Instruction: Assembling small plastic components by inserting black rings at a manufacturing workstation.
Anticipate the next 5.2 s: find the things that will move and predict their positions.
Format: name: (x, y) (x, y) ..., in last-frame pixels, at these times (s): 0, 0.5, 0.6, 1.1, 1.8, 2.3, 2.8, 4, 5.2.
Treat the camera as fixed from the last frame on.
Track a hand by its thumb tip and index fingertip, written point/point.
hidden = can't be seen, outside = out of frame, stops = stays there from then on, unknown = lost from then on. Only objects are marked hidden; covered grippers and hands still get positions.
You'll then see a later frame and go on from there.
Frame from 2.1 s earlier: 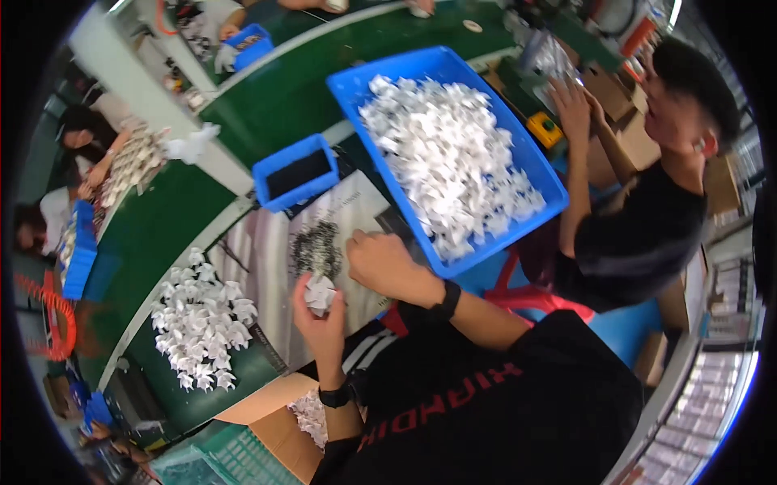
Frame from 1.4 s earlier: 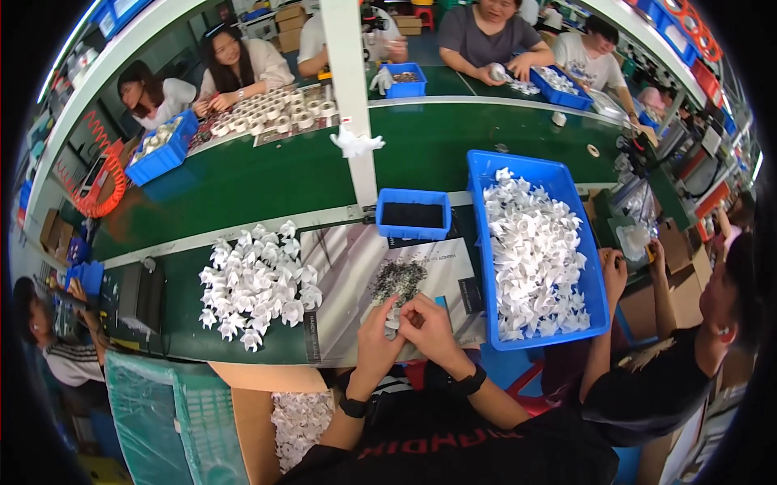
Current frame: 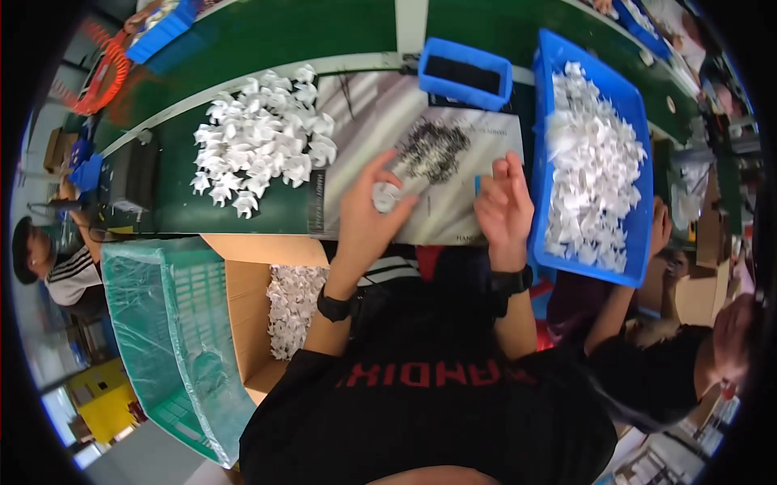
white plastic flower: (386, 195) (417, 195) (420, 194) (423, 199) (425, 205) hidden hidden hidden hidden
white plastic flower: hidden hidden hidden hidden hidden (296, 172) (295, 180) (274, 176) (416, 206)
left hand: (413, 201)/(399, 155) (437, 206)/(427, 165) (439, 206)/(430, 164) (440, 210)/(438, 160) (434, 222)/(431, 164) (311, 176)/(287, 155) (312, 179)/(288, 162) (276, 179)/(267, 163) (434, 214)/(431, 183)
right hand: (487, 177)/(484, 169) (470, 186)/(472, 179) (469, 189)/(473, 183) (430, 204)/(434, 200) (446, 203)/(440, 199) (490, 182)/(481, 167) (470, 178)/(472, 175) (451, 190)/(456, 185) (434, 208)/(438, 204)

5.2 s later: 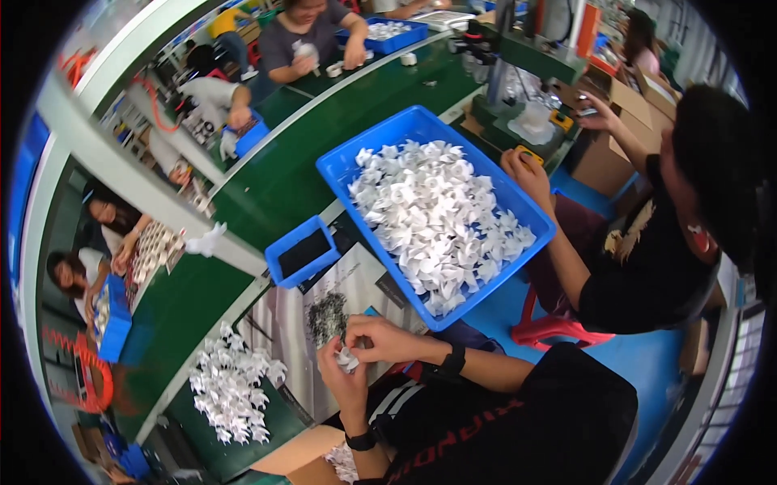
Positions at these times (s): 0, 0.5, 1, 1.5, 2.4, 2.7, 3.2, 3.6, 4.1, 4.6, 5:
white plastic flower: (347, 359) (351, 345) (351, 350) (362, 348) (320, 353) (323, 359) (311, 357) stops
small white plastic piece: hidden hidden hidden (234, 329) (244, 314) (246, 311) (251, 305) (276, 285) (197, 232) hidden hidden
white plastic flower ornament: (204, 241) hidden hidden hidden hidden hidden hidden hidden (203, 227) (200, 222) (202, 219)
left hand: (363, 353)/(341, 339) (363, 346)/(338, 326) (365, 348)/(342, 329) (373, 350)/(347, 326) (325, 355)/(302, 346) (331, 362)/(306, 355) (313, 363)/(282, 358) (280, 301)/(265, 282) (202, 239)/(200, 235) (203, 231)/(199, 233) (202, 230)/(197, 230)
right hand: (355, 352)/(356, 347) (358, 339)/(357, 337) (362, 343)/(360, 341) (365, 344)/(361, 342) (235, 309)/(227, 296) (248, 312)/(239, 305) (256, 314)/(247, 298) (298, 280)/(288, 261) (329, 290)/(326, 277) (303, 284)/(299, 274) (217, 221)/(221, 207)

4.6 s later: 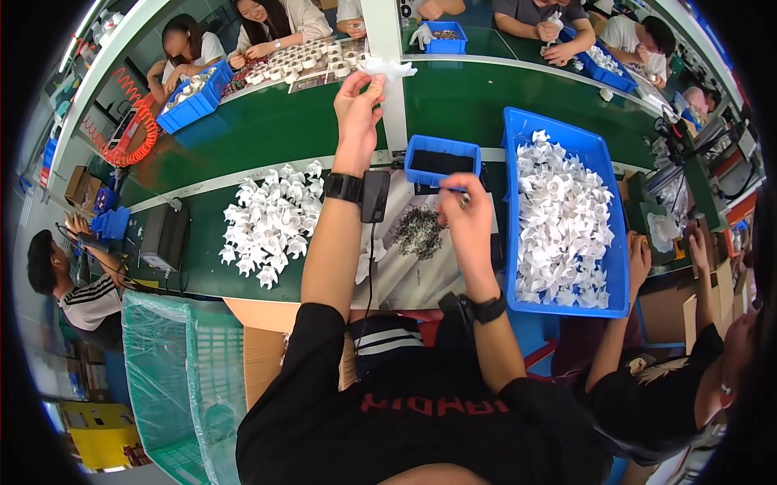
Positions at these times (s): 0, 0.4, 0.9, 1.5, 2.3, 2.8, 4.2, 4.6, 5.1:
white plastic flower ornament: (387, 69) (391, 68) (391, 58) (389, 61) (392, 60) (393, 57) (402, 59) (398, 63) (386, 64)
left hand: (381, 77)/(372, 77) (382, 76)/(374, 74) (384, 70)/(370, 62) (389, 70)/(381, 48) (371, 55)/(379, 47) (375, 53)/(385, 51) (363, 30)/(388, 40) (346, 32)/(380, 40) (337, 35)/(373, 32)
right hand: (439, 189)/(441, 178) (400, 81)/(411, 74) (405, 65)/(409, 61) (408, 63)/(399, 55) (407, 64)/(398, 55) (403, 63)/(399, 54) (421, 64)/(409, 59) (415, 61)/(402, 56) (410, 63)/(401, 57)

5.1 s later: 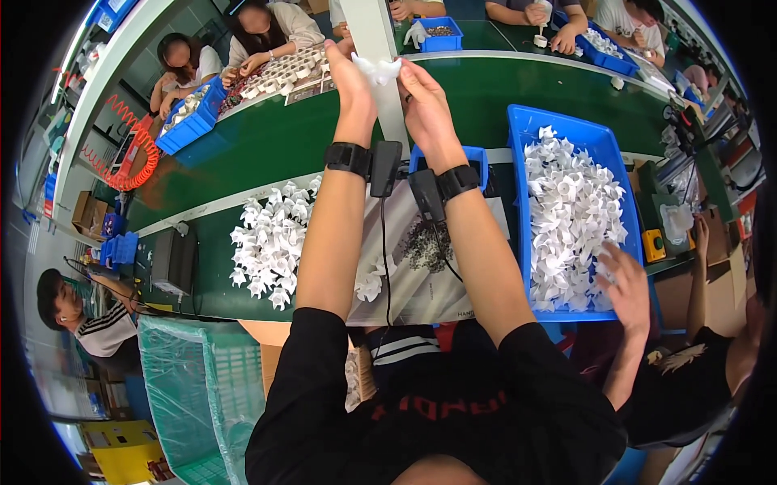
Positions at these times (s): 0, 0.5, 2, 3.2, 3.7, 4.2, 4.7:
white plastic flower: (375, 272) (375, 272) (375, 272) (375, 272) (409, 282) stops
left hand: (324, 44)/(362, 38) (366, 66)/(365, 56) (377, 65)/(365, 55) (400, 279)/(391, 261) (411, 287)/(408, 269) (440, 293)/(424, 256) (443, 285)/(429, 245)
right hand: (404, 67)/(394, 61) (411, 66)/(405, 62) (441, 232)/(439, 227) (461, 255)/(463, 251) (449, 264)/(449, 261) (436, 275)/(437, 276) (445, 267)/(445, 267)

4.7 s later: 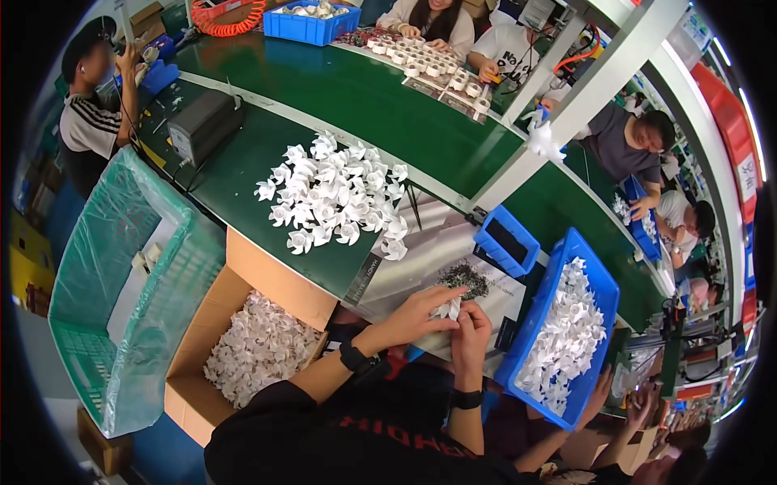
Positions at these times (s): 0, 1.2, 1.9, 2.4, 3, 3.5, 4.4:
white plastic flower: (449, 308) (449, 306) (424, 291) (436, 299) (441, 301) stops
left hand: (456, 326)/(467, 288) (434, 313)/(444, 285) (406, 262)/(422, 266) (417, 270)/(436, 279) (423, 277)/(440, 283) (436, 282)/(447, 286) (452, 316)/(450, 290)
right hand: (458, 312)/(458, 312) (462, 316)/(461, 314) (477, 310)/(479, 307) (472, 310)/(473, 307) (437, 311)/(440, 308) (447, 315)/(447, 309) (473, 308)/(476, 306)

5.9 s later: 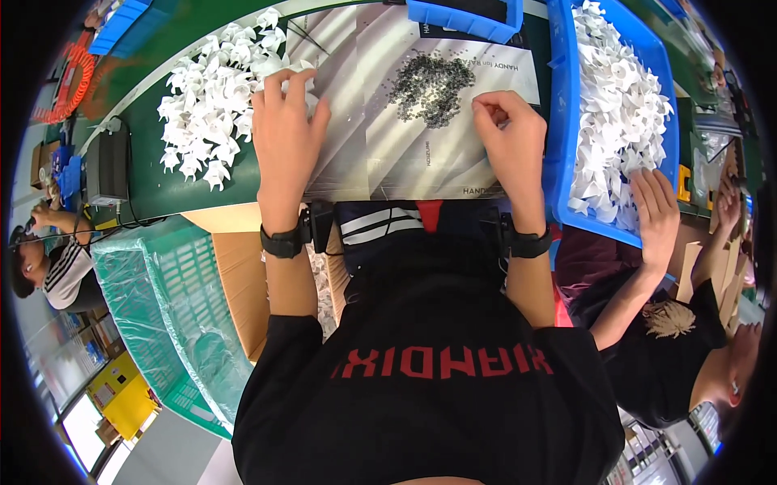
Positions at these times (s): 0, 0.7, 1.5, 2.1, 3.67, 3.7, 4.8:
pair of white plastic flowers: hidden (289, 119) (413, 152) (423, 154) (363, 125) (366, 125) (431, 111)
white plastic flower: (305, 99) (331, 104) stops
left hand: (326, 101)/(306, 68) (295, 104)/(295, 91) (383, 120)/(423, 108) (408, 139)/(430, 113) (335, 110)/(360, 89) (339, 110)/(360, 88) (418, 110)/(427, 90)
right hand: (479, 103)/(476, 101) (464, 114)/(463, 112) (433, 147)/(433, 144) (432, 146)/(433, 142) (477, 120)/(466, 118) (480, 116)/(472, 114) (441, 117)/(444, 116)

